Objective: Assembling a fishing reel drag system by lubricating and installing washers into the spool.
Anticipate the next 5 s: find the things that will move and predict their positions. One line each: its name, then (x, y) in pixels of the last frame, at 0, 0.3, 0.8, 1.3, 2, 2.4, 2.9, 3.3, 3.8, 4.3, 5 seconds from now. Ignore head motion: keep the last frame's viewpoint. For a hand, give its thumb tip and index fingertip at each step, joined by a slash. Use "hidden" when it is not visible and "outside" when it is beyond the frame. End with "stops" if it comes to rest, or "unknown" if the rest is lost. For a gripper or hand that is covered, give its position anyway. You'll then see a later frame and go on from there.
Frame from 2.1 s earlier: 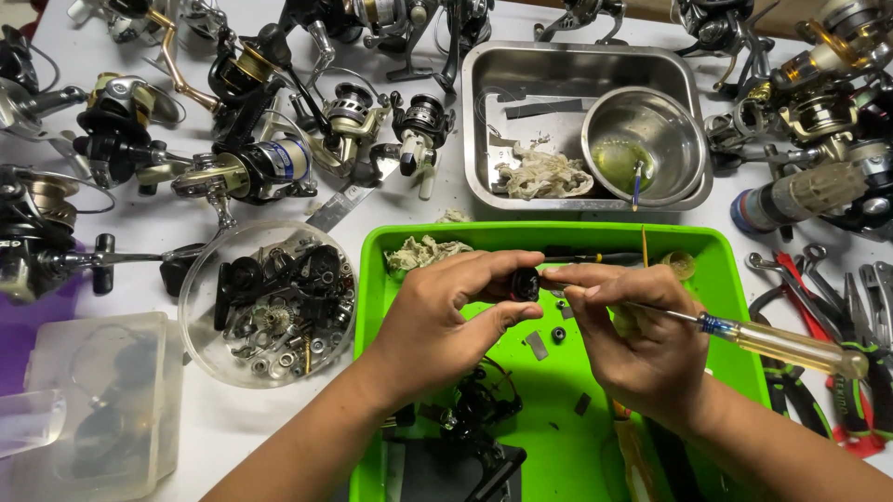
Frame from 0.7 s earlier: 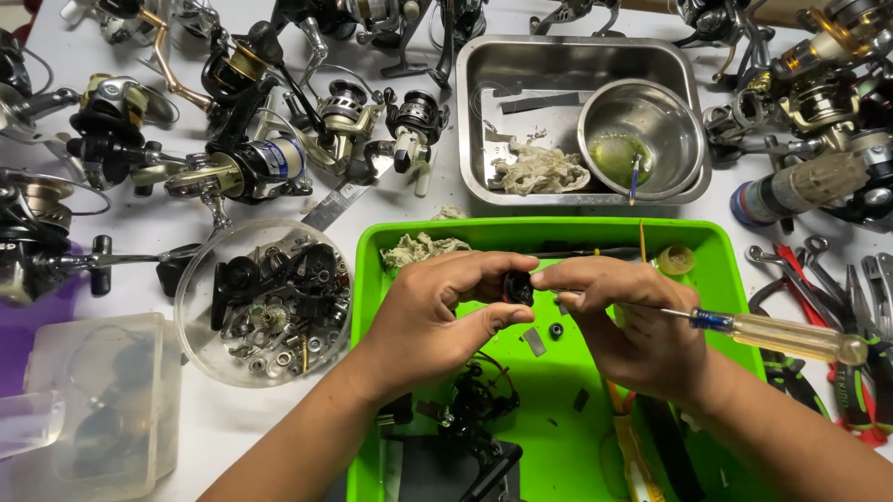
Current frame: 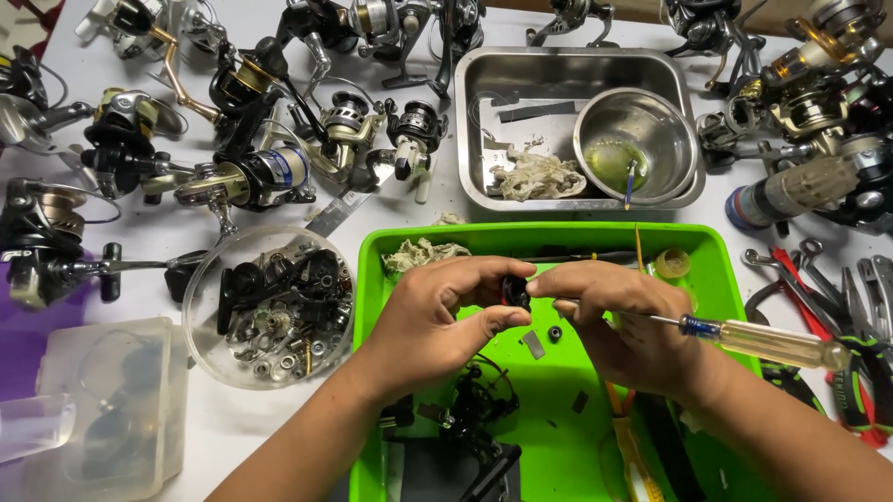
round black drag knob: (516, 291) (519, 289) (522, 290) (520, 289) (518, 280) (508, 270) (511, 247) (524, 232) (518, 256) (518, 262) (530, 284)
screwdriver with clear yellowish handle: (714, 330) (729, 315) (756, 315) (740, 341) (782, 303) outside (858, 306) (798, 296) stops
small black bushing: (554, 333) (554, 333) (554, 333) (554, 333) (554, 333) (554, 333) (554, 333) (554, 333) (554, 333) (559, 326) (542, 304)
left hand: (530, 323)/(529, 276) (532, 320)/(535, 271) (530, 318)/(537, 270) (530, 319)/(537, 271) (530, 312)/(534, 256) (520, 302)/(523, 248) (505, 268)/(516, 218) (525, 259)/(525, 211) (517, 285)/(522, 232) (519, 291)/(516, 244) (522, 311)/(537, 298)
right hand: (561, 307)/(577, 316) (566, 306)/(589, 313) (575, 303)/(601, 305) (567, 308)/(585, 315) (597, 286)/(627, 283) (800, 220)/(856, 193) (822, 355)/(831, 354) (828, 348)/(828, 320) (557, 353)/(552, 320) (560, 339)/(560, 317) (547, 315)/(539, 292)

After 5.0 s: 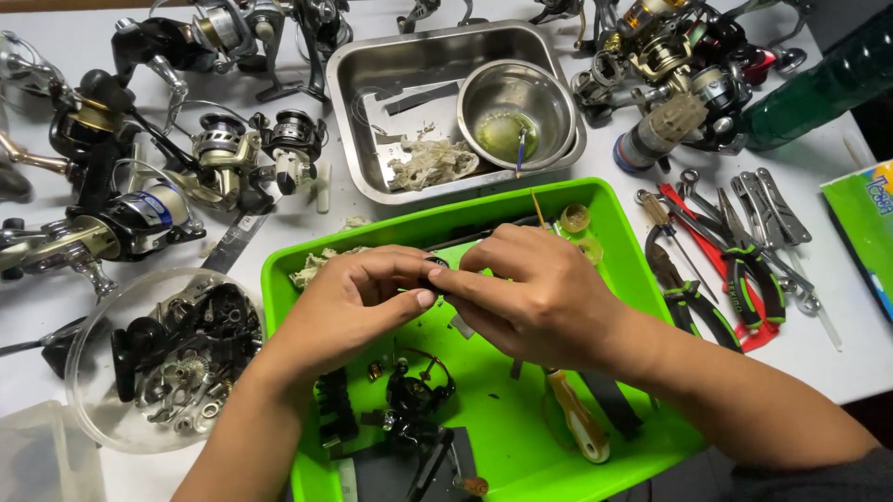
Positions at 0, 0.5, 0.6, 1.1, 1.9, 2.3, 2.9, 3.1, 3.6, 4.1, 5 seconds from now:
pink paintbrush: (567, 308) (567, 308) (567, 308) (571, 301) (632, 231) (677, 216) (542, 252) (526, 258) (527, 265) (528, 279) (647, 291)
small black bushing: (438, 286) (434, 276) (435, 276) (434, 274) (434, 273) (434, 273) (442, 274) (443, 275) (443, 278) (444, 278) (432, 268)
left hand: (431, 296)/(444, 280) (428, 289)/(437, 271) (429, 288)/(438, 271) (428, 286)/(437, 270) (429, 282)/(439, 270) (430, 281)/(440, 267) (434, 284)/(444, 265) (436, 285)/(447, 269) (437, 285)/(448, 270) (437, 283)/(448, 269) (426, 280)/(435, 263)
right hand: (447, 295)/(432, 275) (603, 189)/(607, 180) (599, 239)/(601, 231) (583, 306)/(575, 307) (620, 242)/(621, 240) (656, 227)/(654, 209) (516, 266)/(504, 253) (499, 271)/(487, 261) (495, 276)/(487, 269) (494, 283)/(485, 280) (637, 295)/(631, 279)

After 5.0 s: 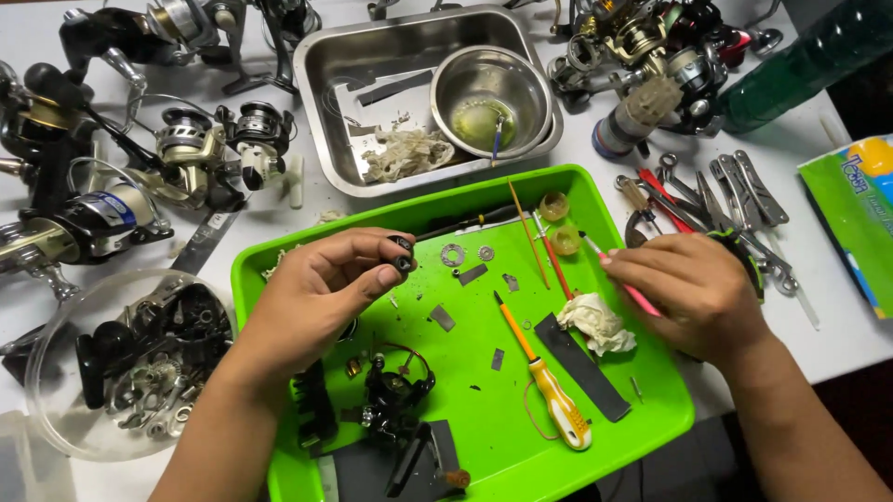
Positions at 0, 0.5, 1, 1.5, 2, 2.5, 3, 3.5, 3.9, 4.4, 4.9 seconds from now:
round black drag knob: (400, 247) (399, 249) (392, 249) (383, 234) (383, 230) (369, 221) (370, 223) (372, 226) (374, 224) (387, 233) (397, 240)
pink paintbrush: (622, 279) (589, 297) (568, 328) stops
small black bushing: (403, 264) (403, 262) (400, 261) (424, 228) (419, 224) (445, 272) (466, 313) stops
left hand: (397, 276)/(406, 259) (396, 276)/(404, 256) (388, 277)/(399, 255) (381, 259)/(380, 195) (378, 253)/(378, 198) (367, 243)/(367, 196) (368, 245)/(368, 199) (370, 246)/(372, 201) (371, 247)/(367, 193) (380, 255)/(380, 201) (388, 261)/(393, 207)
right hand: (613, 284)/(607, 268) (596, 304)/(585, 289) (411, 288)/(392, 234) (418, 246)/(414, 221) (416, 248)/(413, 208) (446, 289)/(431, 267) (455, 288)/(449, 269) (451, 275)/(461, 276) (455, 277)/(458, 278) (473, 201)/(456, 187) (470, 199)/(459, 179)

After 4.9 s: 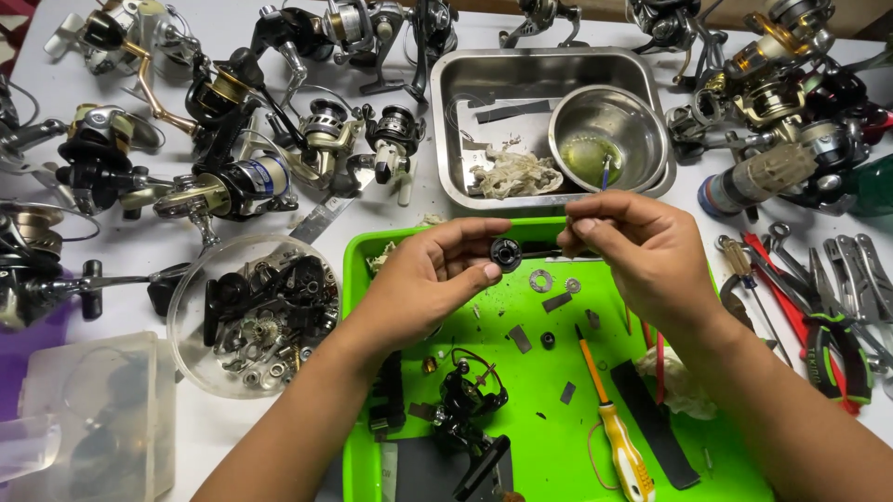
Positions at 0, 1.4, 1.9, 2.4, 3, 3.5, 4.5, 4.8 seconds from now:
pink paintbrush: (660, 356) (660, 356) (660, 356) (660, 356) (660, 356) (738, 299) (586, 300) (579, 295)
left hand: (495, 272)/(506, 222) (504, 285)/(517, 235) (501, 280)/(513, 234) (498, 277)/(508, 233) (496, 277)/(506, 233) (494, 277)/(505, 232) (504, 283)/(510, 244) (503, 285)/(510, 245)
right hand: (582, 229)/(574, 209) (522, 262)/(519, 265) (601, 237)/(616, 231) (678, 328)/(669, 312) (667, 336)/(664, 327) (684, 296)/(685, 288) (551, 274)/(549, 263) (545, 273)/(544, 262)

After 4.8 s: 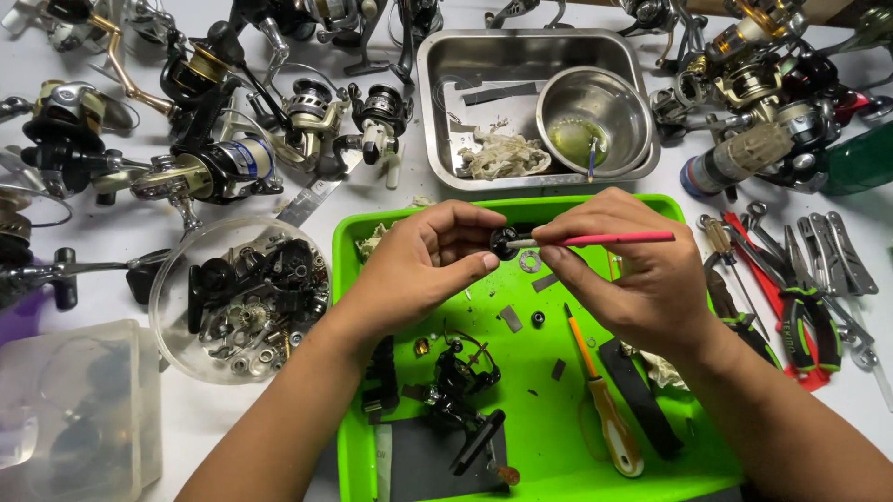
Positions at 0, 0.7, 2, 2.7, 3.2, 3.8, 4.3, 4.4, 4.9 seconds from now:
round black drag knob: (504, 244) (506, 244) (505, 247) (496, 233) stops
pink paintbrush: (593, 240) (588, 236) (587, 246) (757, 296) (661, 327) (655, 336) (646, 349) stops
small black bushing: (537, 319) (537, 319) (537, 319) (537, 319) (537, 319) (536, 317) (538, 241) (523, 226) (499, 236)
left hand: (496, 264)/(502, 224) (498, 266)/(504, 227) (498, 267)/(505, 230) (488, 254)/(490, 218) (485, 249)/(484, 213) (484, 249)/(486, 213) (485, 250)/(487, 208) (487, 249)/(487, 207) (490, 254)/(492, 213)
right hand: (540, 248)/(538, 237) (541, 247)/(540, 248) (541, 246)/(541, 249) (711, 278)/(720, 267) (653, 320)/(648, 306) (539, 329)/(550, 308) (544, 250)/(529, 229) (526, 233)/(511, 208) (509, 239)/(500, 234)

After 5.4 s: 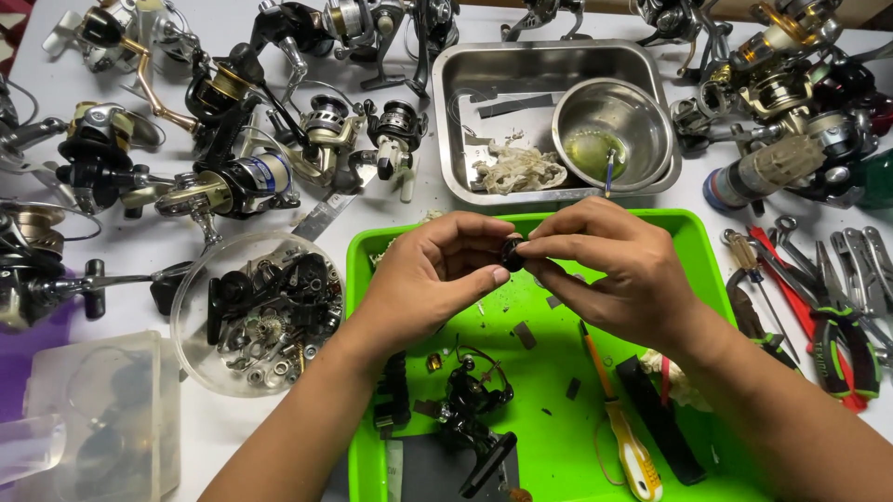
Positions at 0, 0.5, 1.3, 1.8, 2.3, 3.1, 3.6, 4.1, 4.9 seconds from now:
small black bushing: (518, 252) (520, 254) (520, 258) (520, 255) (518, 253) (509, 256) (500, 261) (510, 255) (513, 252)
left hand: (508, 275)/(512, 229) (509, 278)/(513, 227) (510, 282)/(514, 232) (509, 281)/(513, 232) (508, 278)/(513, 234) (496, 264)/(513, 237) (485, 264)/(504, 235) (499, 258)/(512, 228) (504, 266)/(511, 232)
right hand: (531, 256)/(527, 255) (525, 260)/(527, 252) (526, 262)/(527, 263) (523, 264)/(529, 259) (519, 259)/(522, 254) (507, 266)/(510, 263) (508, 269)/(503, 276) (512, 258)/(519, 261) (522, 255)/(516, 248)

